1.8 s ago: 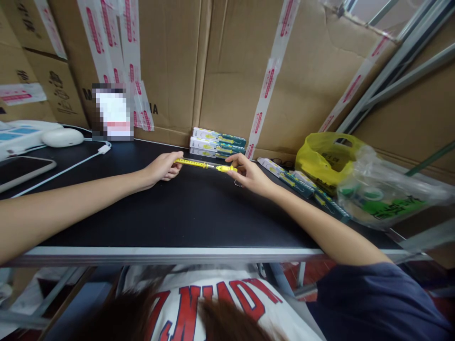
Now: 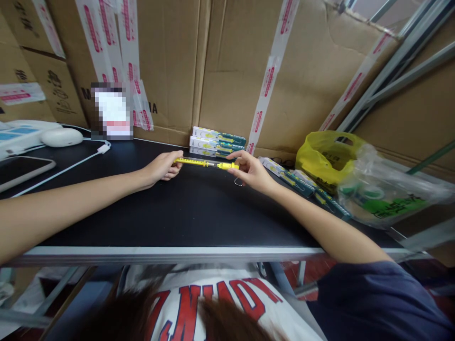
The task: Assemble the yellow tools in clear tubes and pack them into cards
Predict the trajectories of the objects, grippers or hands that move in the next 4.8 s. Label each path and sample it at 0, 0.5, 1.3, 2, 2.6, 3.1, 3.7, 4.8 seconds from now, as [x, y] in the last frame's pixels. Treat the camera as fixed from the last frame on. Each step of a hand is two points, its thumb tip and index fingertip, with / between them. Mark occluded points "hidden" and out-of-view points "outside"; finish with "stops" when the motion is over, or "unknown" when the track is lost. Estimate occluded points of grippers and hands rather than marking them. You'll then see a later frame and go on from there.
yellow spring scale in clear tube: [204, 163] [203, 162] [204, 161] [207, 158] [209, 155] [209, 154] [207, 158] [208, 154]
left hand: [184, 154]/[178, 165] [182, 151]/[177, 163] [184, 149]/[179, 167] [184, 148]/[180, 162] [191, 156]/[187, 156] [189, 157]/[189, 148] [186, 148]/[178, 167] [187, 147]/[179, 156]
right hand: [227, 171]/[228, 161] [228, 173]/[232, 165] [230, 170]/[235, 161] [231, 169]/[237, 161] [235, 160]/[241, 158] [233, 165]/[240, 157] stops

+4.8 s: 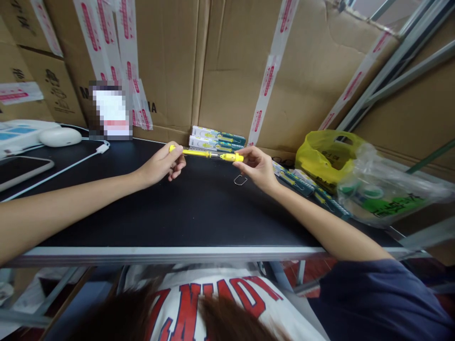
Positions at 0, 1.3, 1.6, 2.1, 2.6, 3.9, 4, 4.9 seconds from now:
yellow spring scale in clear tube: [207, 153] [206, 154] [206, 152] [206, 153] [206, 152] [209, 164] [210, 165] [211, 169]
left hand: [187, 146]/[178, 156] [187, 145]/[179, 155] [184, 140]/[179, 153] [184, 142]/[180, 154] [185, 144]/[178, 151] [191, 151]/[184, 165] [191, 151]/[184, 164] [194, 163]/[188, 173]
right hand: [233, 165]/[237, 156] [233, 165]/[236, 157] [234, 166]/[236, 156] [234, 164]/[238, 156] [233, 164]/[238, 155] [238, 179]/[240, 171] [236, 182]/[239, 174] [235, 181]/[241, 174]

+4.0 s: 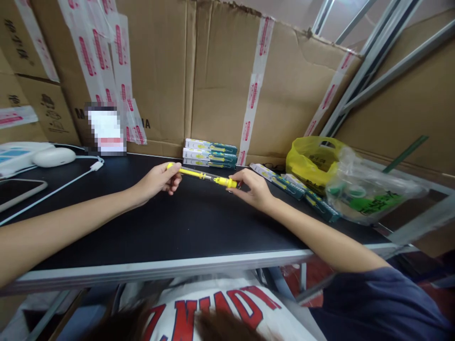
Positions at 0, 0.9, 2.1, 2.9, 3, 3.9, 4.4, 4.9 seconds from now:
yellow spring scale in clear tube: [202, 175] [203, 180] [203, 177] [204, 176] [203, 177] [195, 181] [191, 179] [196, 189]
left hand: [182, 164]/[176, 177] [186, 175]/[181, 184] [184, 172]/[178, 178] [185, 171]/[179, 178] [185, 171]/[179, 178] [195, 185]/[193, 185] [195, 181]/[197, 178] [198, 191]/[202, 192]
right hand: [228, 190]/[230, 183] [226, 189]/[231, 183] [228, 188]/[232, 181] [228, 188]/[232, 181] [228, 189]/[232, 181] [233, 186]/[226, 177] [236, 196]/[235, 197] [223, 187]/[219, 178]

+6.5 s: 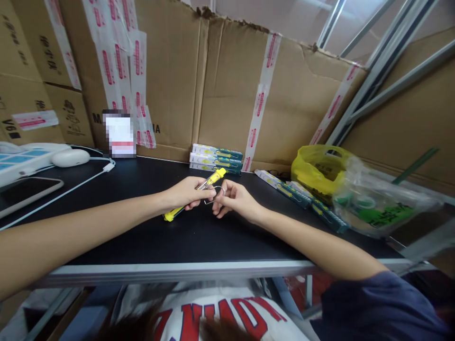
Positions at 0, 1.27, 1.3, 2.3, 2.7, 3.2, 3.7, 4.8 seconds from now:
yellow spring scale in clear tube: [196, 193] [190, 206] [190, 205] [193, 202] [194, 200] [197, 197] [195, 201] [198, 195]
small metal ring: [217, 192] [223, 194] [223, 194] [220, 189] [221, 179] [226, 171] [227, 171] [227, 177]
left hand: [221, 194]/[211, 196] [216, 197]/[213, 198] [217, 197]/[213, 199] [220, 188]/[213, 194] [216, 183]/[213, 192] [216, 178]/[215, 189] [217, 177]/[215, 190] [217, 180]/[216, 187]
right hand: [213, 198]/[223, 195] [224, 190]/[226, 194] [224, 190]/[225, 194] [221, 188]/[221, 189] [217, 185]/[223, 186] [219, 179]/[227, 180] [221, 180]/[230, 180] [222, 187]/[230, 181]

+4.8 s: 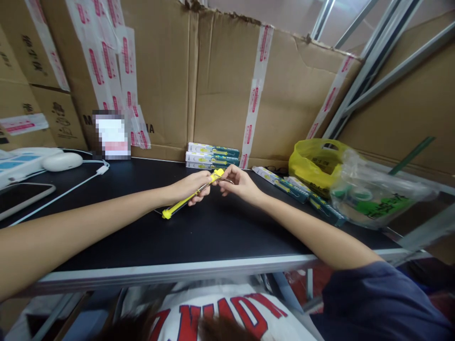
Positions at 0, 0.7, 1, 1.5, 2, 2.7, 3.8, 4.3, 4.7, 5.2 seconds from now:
yellow spring scale in clear tube: [194, 194] [195, 190] [194, 190] [199, 189] [206, 184] [229, 179] [236, 174] [236, 174] [234, 174] [228, 172]
small metal ring: [223, 174] [222, 182] [222, 185] [222, 191] [220, 188] [242, 171] [250, 169] [250, 168] [247, 170] [239, 172]
left hand: [214, 178]/[213, 185] [213, 190]/[206, 191] [210, 192]/[206, 188] [212, 192]/[209, 188] [212, 194]/[208, 183] [215, 197]/[212, 198] [213, 202]/[203, 208] [212, 201]/[202, 208] [212, 201]/[201, 207] [209, 182]/[204, 186]
right hand: [218, 184]/[226, 179] [217, 193]/[216, 182] [219, 193]/[217, 183] [218, 194]/[219, 185] [223, 182]/[230, 178] [243, 156]/[241, 161] [253, 147]/[254, 155] [254, 147]/[255, 155] [251, 148]/[253, 156] [243, 154]/[245, 161]

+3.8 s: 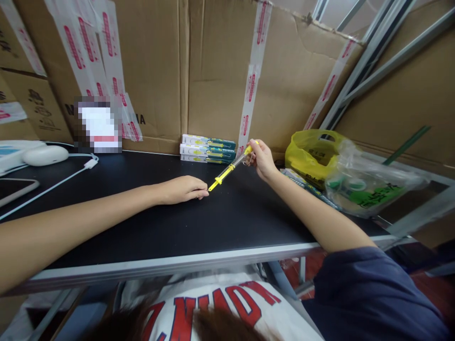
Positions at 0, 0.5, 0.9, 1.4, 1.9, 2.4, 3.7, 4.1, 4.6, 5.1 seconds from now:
yellow spring scale in clear tube: [232, 166] [232, 166] [230, 166] [224, 163] [194, 182] [191, 184] [184, 182] [189, 183] [180, 182] [184, 188]
small metal ring: [247, 160] [247, 160] [243, 161] [236, 163] [213, 178] [212, 180] hidden hidden hidden hidden
white and green packaging box: hidden hidden hidden hidden hidden [275, 174] [242, 180] [246, 182] [254, 178] [252, 185]
left hand: [209, 194]/[199, 201] [208, 194]/[198, 200] [208, 193]/[196, 199] [204, 175]/[200, 179] [210, 187]/[213, 174] [205, 187]/[208, 178] [203, 184]/[206, 174] [211, 187]/[209, 177] [201, 186]/[200, 178] [199, 194]/[207, 178]
right hand: [250, 137]/[251, 146] [251, 137]/[252, 146] [248, 138]/[250, 147] [239, 145]/[242, 152] [214, 176]/[217, 171] [256, 166]/[263, 163] [225, 187]/[217, 172] [213, 192]/[214, 169] [221, 185]/[221, 170] [215, 194]/[215, 180]

